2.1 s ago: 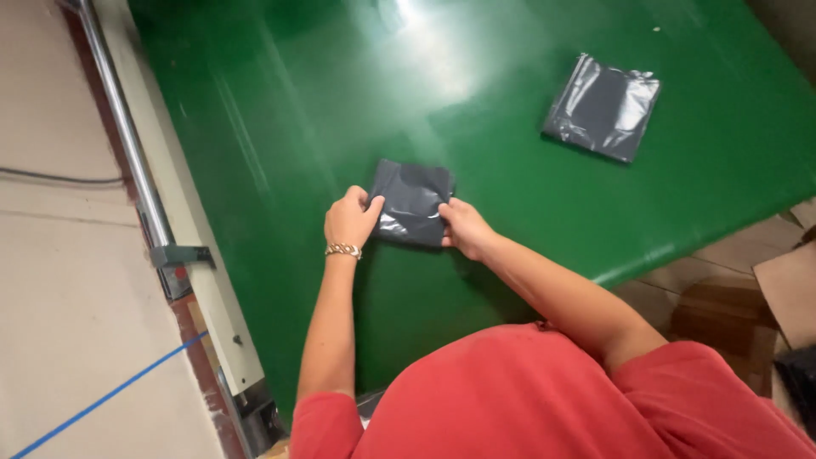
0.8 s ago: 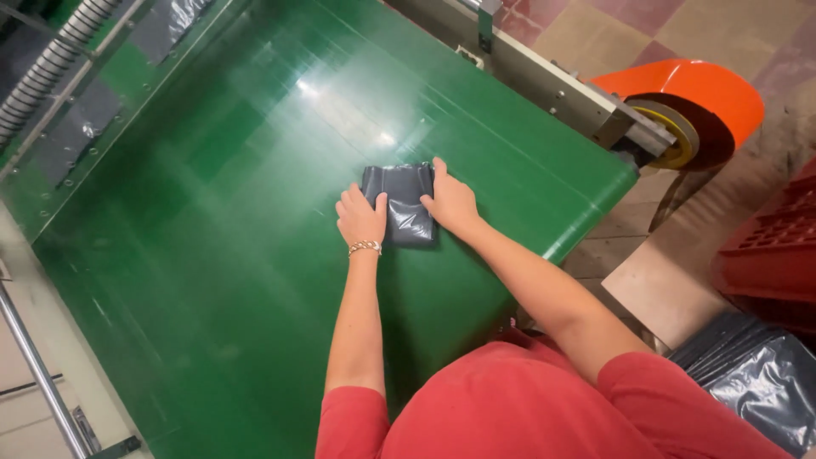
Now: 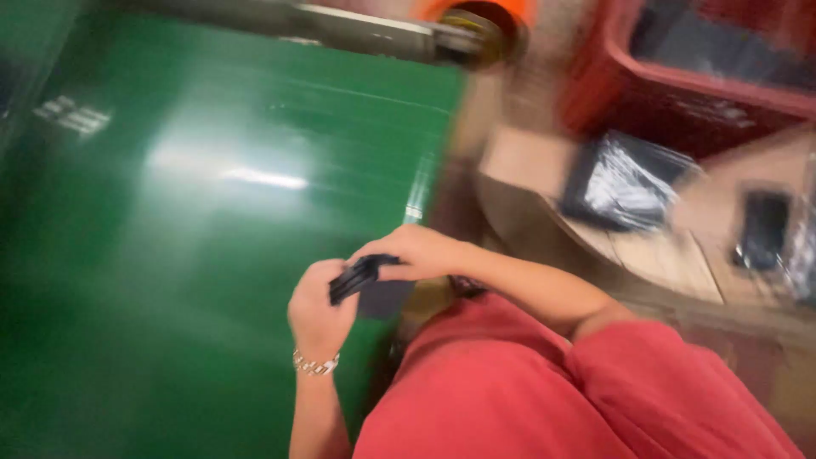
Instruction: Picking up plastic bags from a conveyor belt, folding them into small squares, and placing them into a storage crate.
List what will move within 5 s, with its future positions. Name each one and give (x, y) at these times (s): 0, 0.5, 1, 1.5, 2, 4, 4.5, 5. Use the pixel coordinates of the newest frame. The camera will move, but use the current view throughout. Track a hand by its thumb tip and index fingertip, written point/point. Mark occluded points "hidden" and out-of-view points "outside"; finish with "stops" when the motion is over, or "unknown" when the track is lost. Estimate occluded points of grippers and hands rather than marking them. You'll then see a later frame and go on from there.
folded black plastic bag: (370, 283) (561, 261) (631, 179) hidden hidden hidden hidden hidden
stack of folded black plastic bags: (625, 182) (625, 182) (625, 182) (618, 182) (654, 180) outside outside outside
left hand: (354, 274)/(344, 269) (516, 263)/(506, 242) (589, 181)/(583, 174) (593, 156)/(554, 161) (624, 157)/(591, 158) unknown
right hand: (371, 278)/(354, 263) (583, 253)/(586, 258) (670, 171)/(687, 159) (652, 157)/(658, 162) (656, 160)/(654, 169) outside/(678, 5) (691, 5)/outside unknown

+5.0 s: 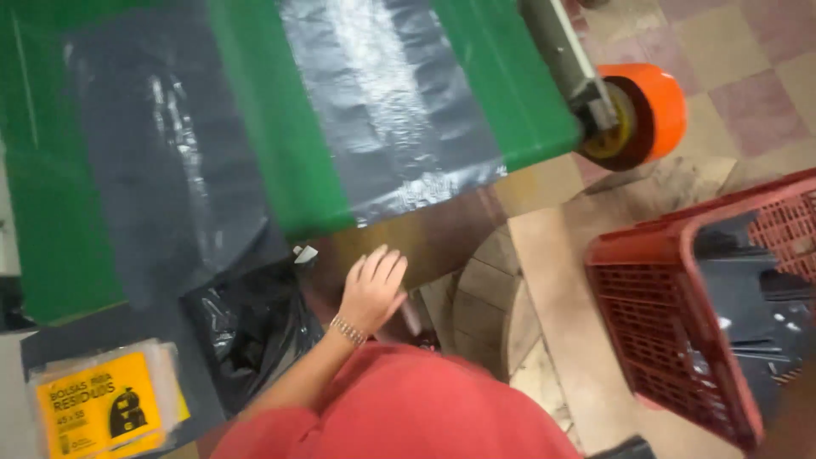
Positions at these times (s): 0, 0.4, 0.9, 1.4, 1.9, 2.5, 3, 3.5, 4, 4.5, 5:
black plastic bag: (389, 102) (366, 88) (376, 94) (361, 82) (358, 81) (356, 77) (349, 90) (357, 104) (362, 102) (400, 111) (407, 107)
left hand: (401, 294)/(404, 260) (365, 210)/(372, 198) (364, 210)/(369, 196) (359, 196)/(359, 184) (280, 52)/(278, 64) (318, 57)/(297, 20) (265, 55)/(320, 62) (295, 132)/(269, 110) (326, 159)/(321, 161) (367, 77)/(379, 116) (387, 105)/(368, 95)

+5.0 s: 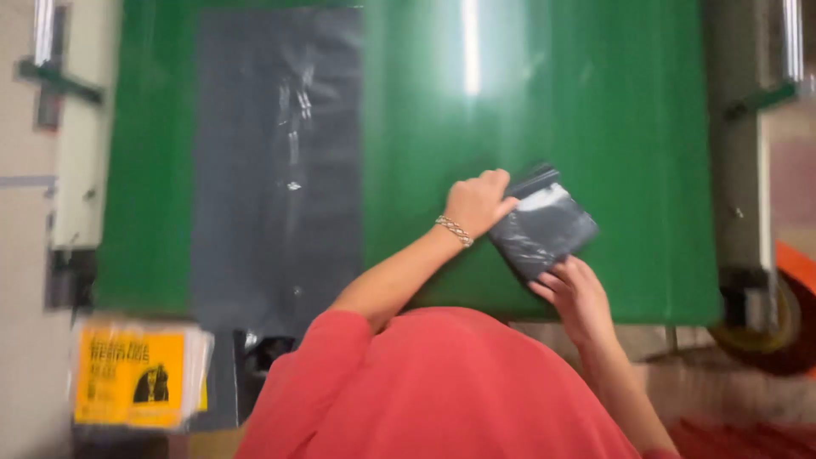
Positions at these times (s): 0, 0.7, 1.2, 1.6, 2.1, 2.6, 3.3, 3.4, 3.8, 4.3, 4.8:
black plastic bag: (281, 166) (280, 166) (272, 133) (313, 97) (314, 108) (302, 100) (294, 136) (298, 137) (299, 141) (300, 153) (331, 166)
left hand: (517, 205)/(501, 187) (267, 314)/(269, 291) (164, 264)/(166, 244) (189, 32)/(182, 30) (218, 26)/(197, 7) (234, 74)/(252, 68) (210, 102)/(193, 79) (239, 100)/(221, 69) (253, 143)/(221, 95) (240, 205)/(229, 202) (279, 148)/(270, 152)
right hand: (561, 262)/(565, 255) (341, 319)/(301, 296) (334, 249)/(326, 241) (332, 44)/(340, 45) (341, 37)/outside (325, 42)/(323, 22) (315, 121)/(309, 122) (284, 103)/(273, 91) (279, 137)/(296, 89) (257, 213)/(241, 181) (331, 183)/(332, 179)

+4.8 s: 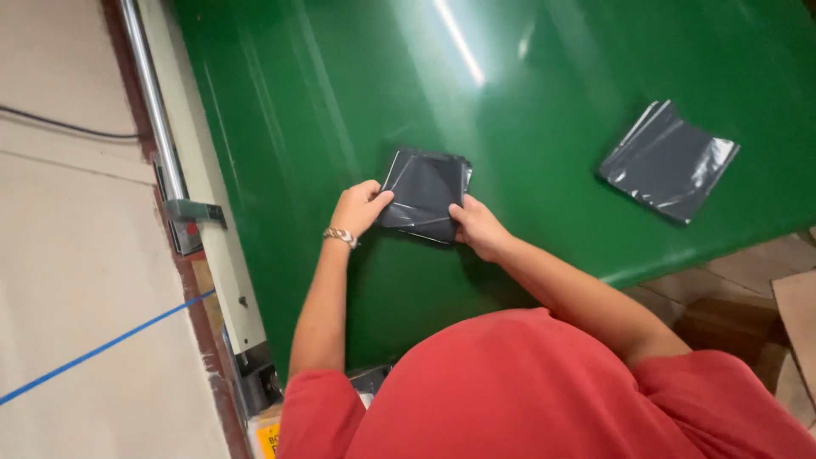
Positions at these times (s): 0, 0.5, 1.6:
black plastic bag: (425, 194) (434, 195) (663, 169)
left hand: (391, 193)/(381, 200) (414, 186)/(404, 183) (647, 151)/(630, 119)
right hand: (446, 205)/(443, 202) (456, 204)/(461, 193) (685, 174)/(761, 138)

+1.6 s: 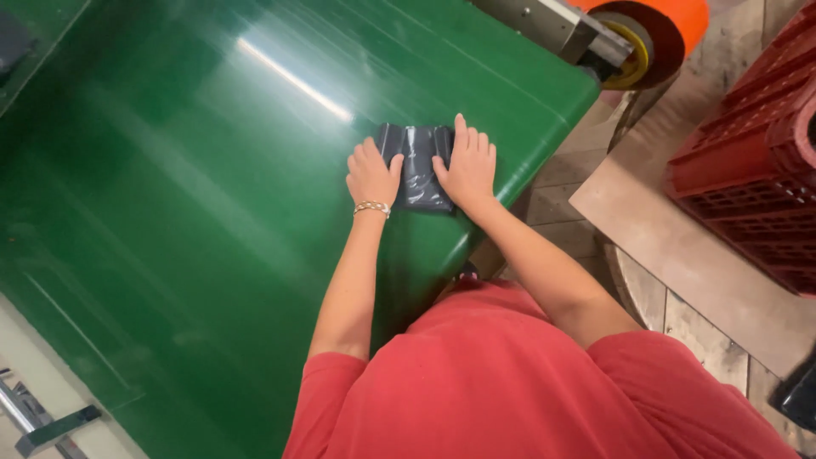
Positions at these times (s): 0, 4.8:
left hand: (402, 158)/(373, 142) (324, 360)/(324, 361)
right hand: (436, 162)/(456, 115) (352, 260)/(346, 246)

